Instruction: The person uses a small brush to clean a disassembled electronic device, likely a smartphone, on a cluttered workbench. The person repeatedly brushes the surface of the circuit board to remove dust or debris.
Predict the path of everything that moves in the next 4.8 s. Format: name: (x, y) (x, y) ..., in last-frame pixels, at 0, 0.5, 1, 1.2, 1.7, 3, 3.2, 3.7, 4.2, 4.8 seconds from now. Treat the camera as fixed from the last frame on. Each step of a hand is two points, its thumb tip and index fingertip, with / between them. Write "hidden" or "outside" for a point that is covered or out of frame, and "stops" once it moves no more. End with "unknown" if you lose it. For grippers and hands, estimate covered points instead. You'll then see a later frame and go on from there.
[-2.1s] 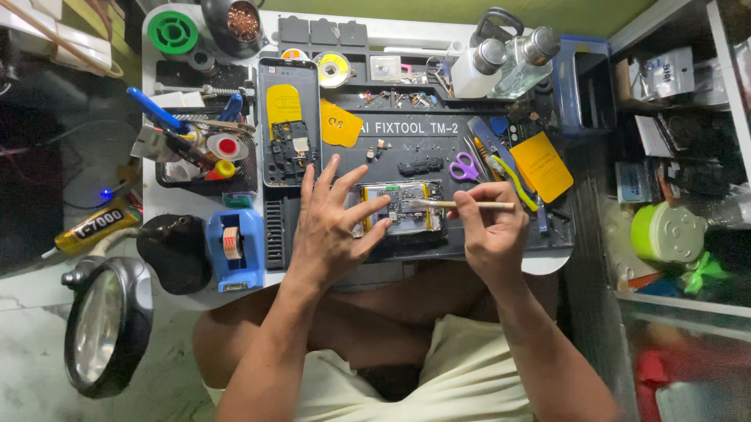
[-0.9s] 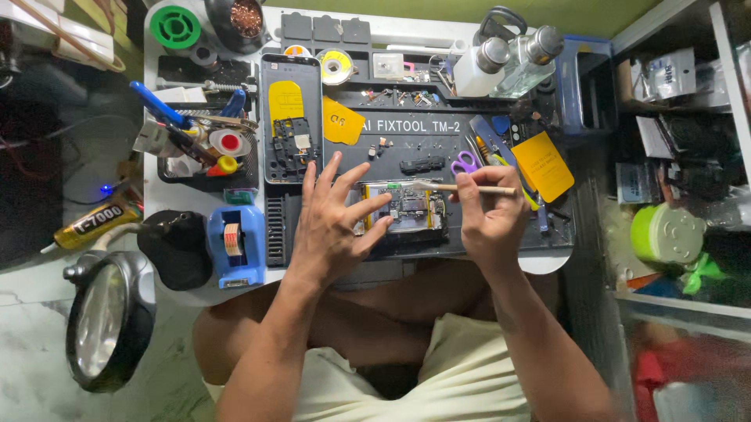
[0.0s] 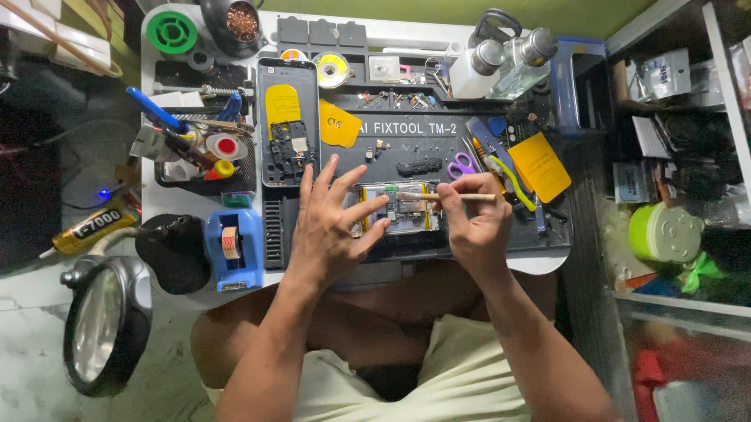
small wooden-handled brush: (448, 196) (460, 194) (469, 192) (473, 190) (470, 191) (478, 195) stops
left hand: (388, 222)/(386, 202) (388, 222)/(387, 201) (388, 222)/(386, 202) (390, 221)/(386, 201) (390, 222)/(387, 202) (390, 221)/(388, 197) (395, 220)/(385, 190) (394, 214)/(385, 201) (395, 223)/(399, 227) (388, 214)/(374, 220)
right hand: (444, 183)/(449, 191) (456, 180)/(462, 190) (466, 176)/(469, 185) (469, 174)/(474, 182) (469, 175)/(475, 183) (492, 186)/(483, 185) (495, 186)/(486, 188) (494, 186)/(487, 187) (502, 187)/(494, 186) (500, 188)/(489, 189)

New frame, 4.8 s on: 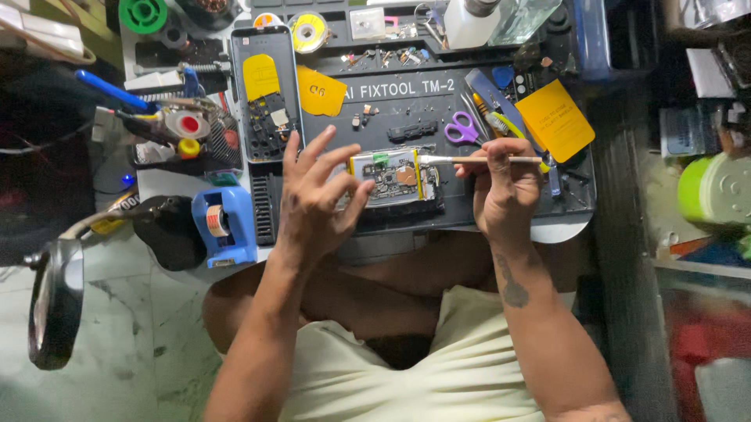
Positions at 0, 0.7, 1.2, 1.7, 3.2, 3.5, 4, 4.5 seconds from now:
small wooden-handled brush: (480, 159) (465, 158) (429, 171) (427, 177) (432, 182) (430, 176) (425, 182) (427, 187)
left hand: (373, 182)/(360, 189) (378, 202)/(365, 162) (375, 201)/(368, 163) stops
right hand: (500, 146)/(488, 147) (460, 156)/(469, 154) (427, 169)/(427, 166) (418, 175)/(418, 175) (428, 176)/(428, 181) (423, 175)/(420, 174) (421, 178)/(419, 181) (424, 180)/(425, 185)

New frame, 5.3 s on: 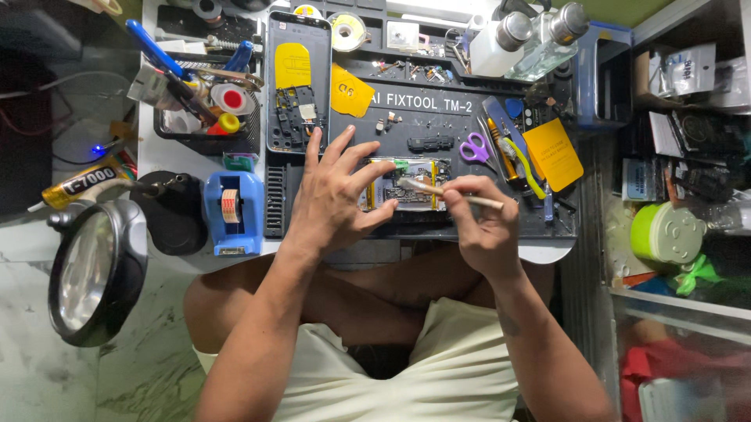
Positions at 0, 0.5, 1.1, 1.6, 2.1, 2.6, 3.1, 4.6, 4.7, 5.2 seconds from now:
small wooden-handled brush: (451, 193) (449, 197) (450, 192) (443, 196) (445, 200) (451, 195) (462, 192) (469, 182) (462, 185) (462, 185)
right hand: (447, 190)/(443, 193) (444, 193)/(442, 196) (448, 192)/(443, 193) (440, 192)/(438, 195) (441, 193)/(439, 195) (451, 188)/(449, 189) (462, 188)/(470, 188) (466, 177)/(470, 177) (461, 181)/(466, 180) (462, 182)/(468, 180)

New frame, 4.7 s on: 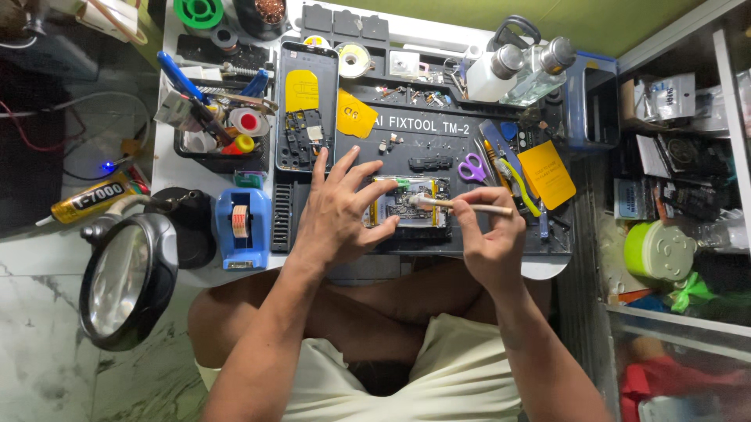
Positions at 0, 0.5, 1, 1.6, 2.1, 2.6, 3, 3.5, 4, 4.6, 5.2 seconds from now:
small wooden-handled brush: (461, 204) (462, 204) (459, 203) (467, 203) (464, 213) (463, 219) (448, 222) (449, 224) (451, 225) (465, 216) (471, 214)
right hand: (461, 200)/(466, 199) (462, 201)/(467, 200) (454, 199)/(459, 198) (465, 198)/(471, 196) (461, 208)/(465, 209) (455, 216)/(459, 217) (442, 222)/(447, 225) (442, 223)/(445, 227) (443, 224)/(448, 227) (464, 212)/(466, 212) (474, 209)/(480, 206)

